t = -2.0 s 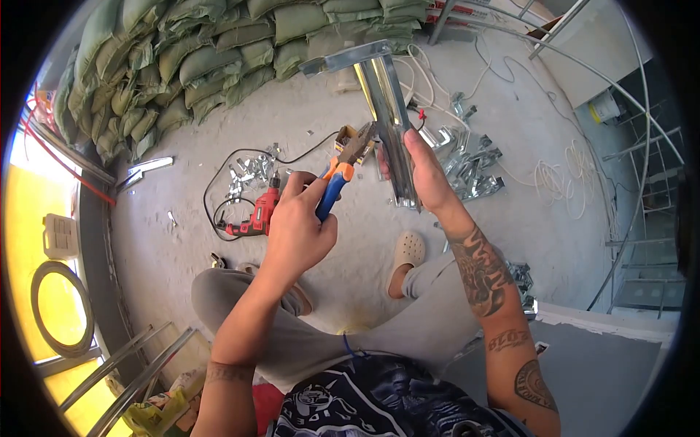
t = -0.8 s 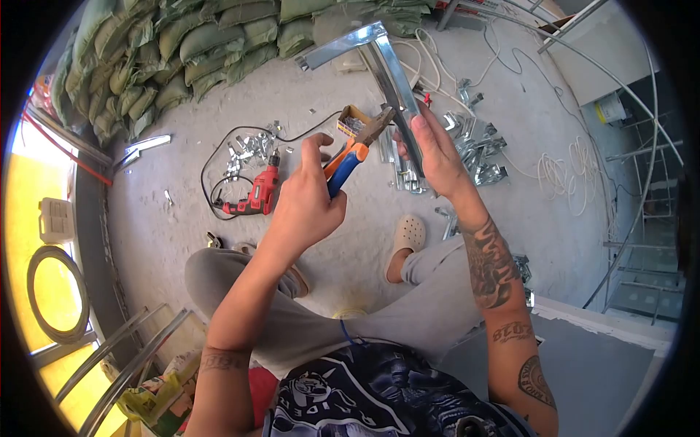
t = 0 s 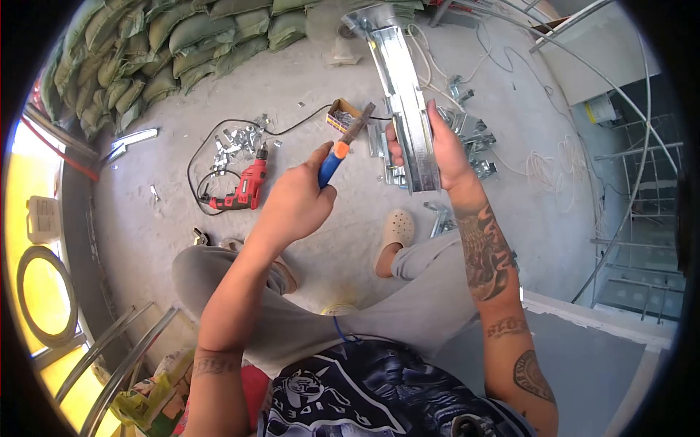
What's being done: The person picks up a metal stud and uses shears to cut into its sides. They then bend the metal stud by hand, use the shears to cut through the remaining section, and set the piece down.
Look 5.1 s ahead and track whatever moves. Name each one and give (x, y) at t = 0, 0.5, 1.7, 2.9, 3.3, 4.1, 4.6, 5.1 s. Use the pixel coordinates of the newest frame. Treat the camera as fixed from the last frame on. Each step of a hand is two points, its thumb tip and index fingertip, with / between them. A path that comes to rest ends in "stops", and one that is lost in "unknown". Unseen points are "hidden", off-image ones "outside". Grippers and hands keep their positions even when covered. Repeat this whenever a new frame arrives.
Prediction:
L-shaped metal stud: (404, 98) (403, 101) (322, 212) (344, 167) stops
L-shaped metal stud: hidden hidden hidden (452, 242) (464, 209) (492, 90) (401, 60) (448, 75)
blue and orange pliers: (341, 147) (333, 144) (164, 143) (190, 135) (209, 281) hidden hidden hidden
left hand: (322, 188)/(323, 145) (311, 189)/(317, 153) (161, 146)/(164, 126) (186, 166)/(196, 123) (219, 286)/(216, 283) (255, 294)/(243, 301) (248, 298)/(242, 300) (233, 294)/(231, 292)
right hand: (432, 100)/(390, 114) (430, 99)/(388, 113) (321, 222)/(323, 214) (452, 250)/(463, 253) (469, 266)/(466, 270) (504, 100)/(482, 99) (408, 72)/(391, 67) (459, 84)/(430, 80)

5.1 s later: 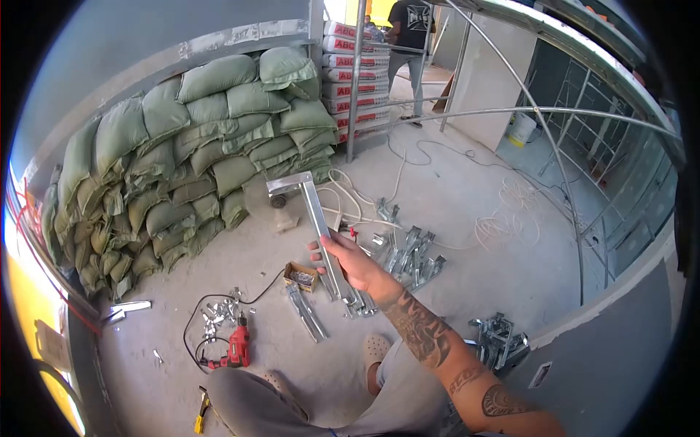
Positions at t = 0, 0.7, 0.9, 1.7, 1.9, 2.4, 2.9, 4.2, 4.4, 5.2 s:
L-shaped metal stud: (320, 227) (284, 268) (288, 270) (286, 278) (284, 281) (283, 280) (280, 273) (279, 278) (277, 277) (301, 298)
yellow and black metal shears: hidden (299, 325) (302, 329) (296, 326) (295, 326) (294, 325) (289, 322) (291, 324) (289, 324) (213, 277)
left hand: (243, 435)/(243, 434) (299, 353)/(286, 325) (306, 355)/(294, 328) (298, 353)/(289, 331) (298, 353)/(290, 330) (299, 351)/(291, 332) (296, 345)/(287, 344) (296, 347)/(284, 328) (295, 345)/(286, 330) (227, 304)/(238, 296)
right hand: (327, 231)/(313, 235) (306, 278)/(306, 275) (309, 281)/(313, 280) (306, 292)/(317, 291) (304, 293)/(317, 295) (302, 294)/(320, 294) (297, 291)/(308, 281) (298, 299)/(317, 301) (296, 299)/(316, 299) (302, 280)/(290, 282)

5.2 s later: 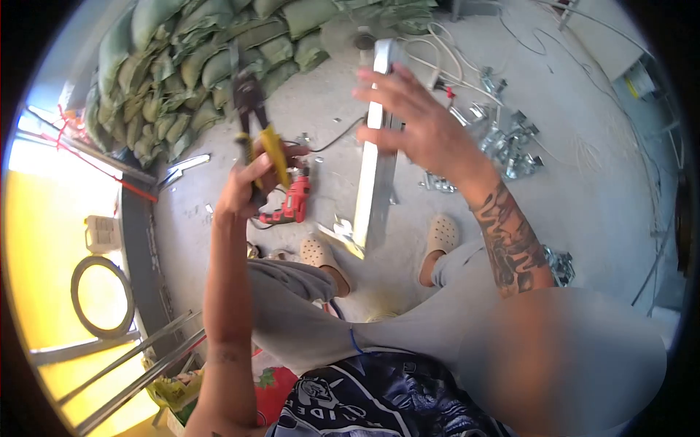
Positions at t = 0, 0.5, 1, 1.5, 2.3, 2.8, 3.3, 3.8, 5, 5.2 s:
L-shaped metal stud: (377, 158) (337, 172) (353, 119) (334, 149) (331, 151) (329, 150) (327, 150) (337, 137) (396, 91) (394, 85)
yellow and black metal shears: (254, 120) (242, 98) (303, 218) (348, 215) (344, 210) (344, 209) (344, 208) (335, 205) (205, 251) (200, 267)
left hand: (267, 158)/(289, 145) (290, 115)/(305, 99) (323, 235)/(311, 209) (357, 243)/(347, 215) (352, 240)/(343, 214) (355, 238)/(345, 216) (355, 239)/(345, 223) (346, 242)/(336, 220) (233, 275)/(219, 263) (221, 290)/(211, 288)
right hand: (384, 132)/(364, 131) (358, 149)/(339, 124) (390, 150)/(390, 114) (374, 172)/(372, 148) (369, 172)/(386, 170) (363, 172)/(385, 166) (362, 175)/(378, 171) (370, 162)/(383, 153) (412, 122)/(410, 114) (414, 117)/(406, 120)

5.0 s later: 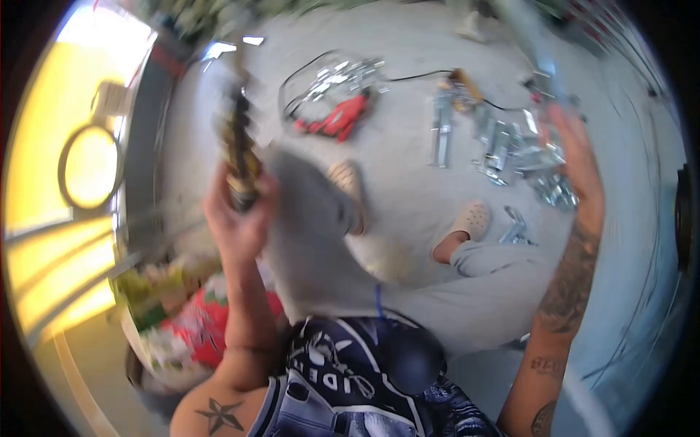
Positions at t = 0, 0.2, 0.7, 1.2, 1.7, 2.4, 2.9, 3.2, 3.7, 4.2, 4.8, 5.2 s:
L-shaped metal stud: (541, 76) (543, 70) (484, 80) (477, 69) (487, 65) (549, 83) (575, 102) (526, 67) (508, 66) (518, 71) (513, 72) (513, 76)
blue and orange pliers: hidden hidden hidden hidden hidden (137, 24) (415, 84) (442, 125) (445, 129) (447, 126) (447, 125) (452, 129)
yellow and black metal shears: (240, 137) (214, 154) (264, 208) (263, 212) (263, 212) hidden hidden hidden hidden hidden hidden hidden
left hand: (276, 180)/(261, 158) (232, 188)/(220, 183) (291, 216)/(270, 208) (343, 245)/(336, 233) (317, 239)/(317, 234) (178, 41)/(181, 21) (399, 133)/(427, 123) (423, 157)/(454, 153) (425, 153)/(450, 151) (447, 141)/(455, 121) (432, 145)/(452, 118) (430, 149)/(462, 115)
right hand: (546, 115)/(538, 103) (547, 110)/(532, 106) (479, 114)/(481, 91) (471, 93)/(468, 67) (500, 89)/(468, 62) (559, 122)/(535, 101) (566, 103)/(556, 105) (527, 116)/(511, 94) (514, 116)/(495, 98) (503, 110)/(511, 94) (494, 111)/(512, 95) (492, 120)/(506, 104)

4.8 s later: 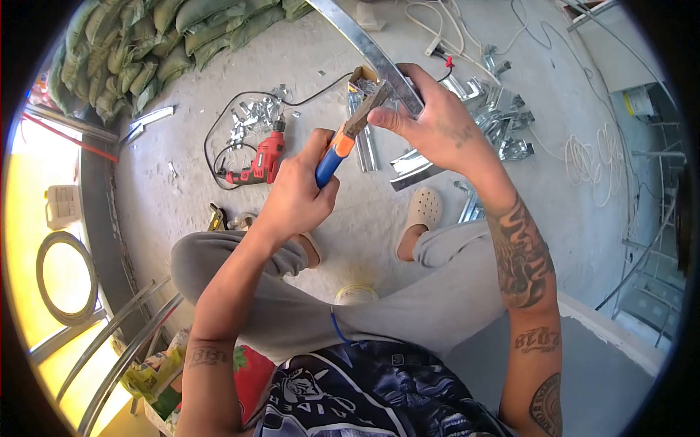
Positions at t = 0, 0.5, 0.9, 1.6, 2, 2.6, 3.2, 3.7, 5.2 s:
L-shaped metal stud: (381, 63) (384, 68) (385, 69) (380, 68) (423, 52) (384, 100) (431, 36) (373, 56) (381, 64)
blue and orange pliers: (342, 143) (348, 147) (349, 148) (345, 149) (324, 135) (294, 138) (323, 142) (342, 153) (339, 152)
left hand: (326, 177)/(338, 139) (324, 182)/(345, 133) (327, 181)/(346, 135) (328, 178)/(341, 148) (309, 170)/(313, 147) (349, 226)/(326, 148) (317, 203)/(341, 165) (315, 203)/(350, 155) (332, 174)/(336, 136)
right hand: (365, 122)/(395, 86) (368, 131)/(392, 97) (370, 133)/(385, 90) (364, 128)/(390, 88) (410, 100)/(411, 70) (396, 101)/(402, 61) (449, 57)/(417, 68) (401, 106)/(377, 107) (359, 118)/(385, 98)

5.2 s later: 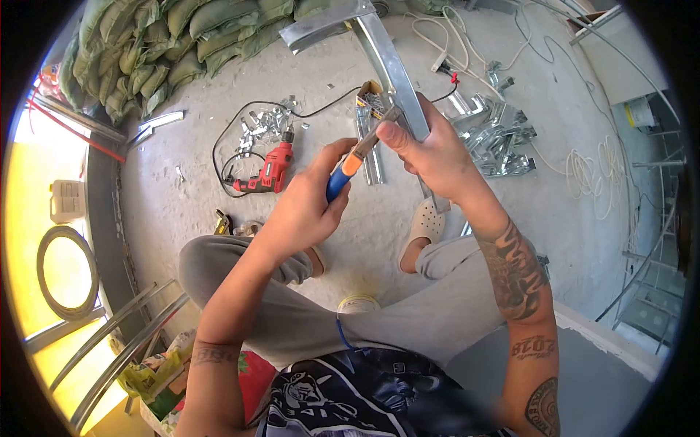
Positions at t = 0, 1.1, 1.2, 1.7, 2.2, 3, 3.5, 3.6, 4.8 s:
L-shaped metal stud: (394, 82) (392, 84) (394, 85) (401, 87) (488, 69) (374, 86) (373, 84) (374, 86) (409, 96)
blue and orange pliers: (351, 164) (349, 165) (350, 164) (359, 170) (298, 138) (330, 160) (332, 161) (333, 161) (324, 155)
left hand: (344, 184)/(349, 148) (344, 193)/(357, 164) (343, 194)/(358, 161) (352, 191)/(353, 163) (308, 178)/(320, 152) (305, 196)/(321, 135) (310, 195)/(320, 147) (312, 195)/(320, 157) (323, 185)/(323, 159)
right hand: (373, 132)/(396, 114) (368, 139)/(394, 110) (368, 140)/(396, 110) (391, 122)/(398, 115) (521, 69)/(449, 54) (403, 107)/(380, 128) (397, 111)/(378, 127) (398, 111)/(379, 128) (439, 83)/(388, 113)

